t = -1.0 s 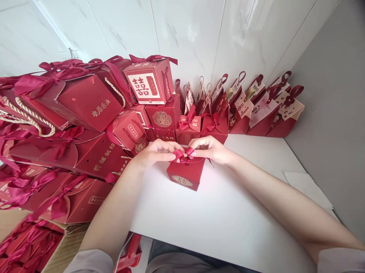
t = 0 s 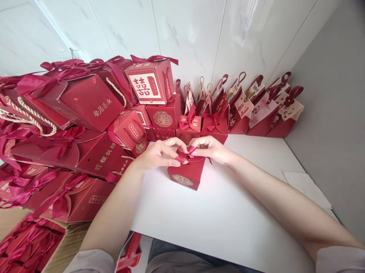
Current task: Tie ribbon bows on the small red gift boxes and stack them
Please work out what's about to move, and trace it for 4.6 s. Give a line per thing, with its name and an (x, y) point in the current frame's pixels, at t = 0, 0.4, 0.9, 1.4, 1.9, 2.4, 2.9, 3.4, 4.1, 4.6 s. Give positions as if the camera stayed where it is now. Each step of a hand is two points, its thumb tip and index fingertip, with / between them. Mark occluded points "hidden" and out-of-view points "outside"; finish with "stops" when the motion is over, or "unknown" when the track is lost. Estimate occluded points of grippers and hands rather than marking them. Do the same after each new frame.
small red gift box with gold emblem: (186, 171) (186, 170) (186, 169) (187, 169) (189, 169) (193, 171) (186, 168) (182, 169) stops
red satin ribbon: (186, 157) (187, 157) (188, 161) (189, 163) (189, 160) (192, 163) (191, 156) (187, 152) (183, 151) (182, 154)
left hand: (180, 167)/(185, 162) (179, 157)/(178, 166) (183, 161)/(168, 168) (182, 161)/(168, 169) (175, 173)/(174, 171) (185, 176)/(187, 177) (184, 159)/(186, 159) (183, 153)/(187, 151) (183, 157)/(182, 151) (181, 160)/(181, 153)
right hand: (192, 154)/(189, 153) (194, 152)/(191, 152) (197, 156)/(202, 164) (201, 169)/(207, 169) (202, 155)/(210, 159) (202, 156)/(208, 158) (208, 160)/(207, 160) (192, 151)/(185, 150) (184, 155)/(185, 153) (185, 159)/(187, 156)

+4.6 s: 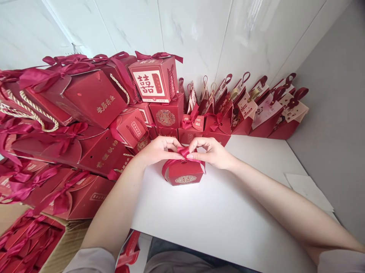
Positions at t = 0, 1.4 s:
left hand: (184, 159)/(183, 152) (186, 162)/(185, 162)

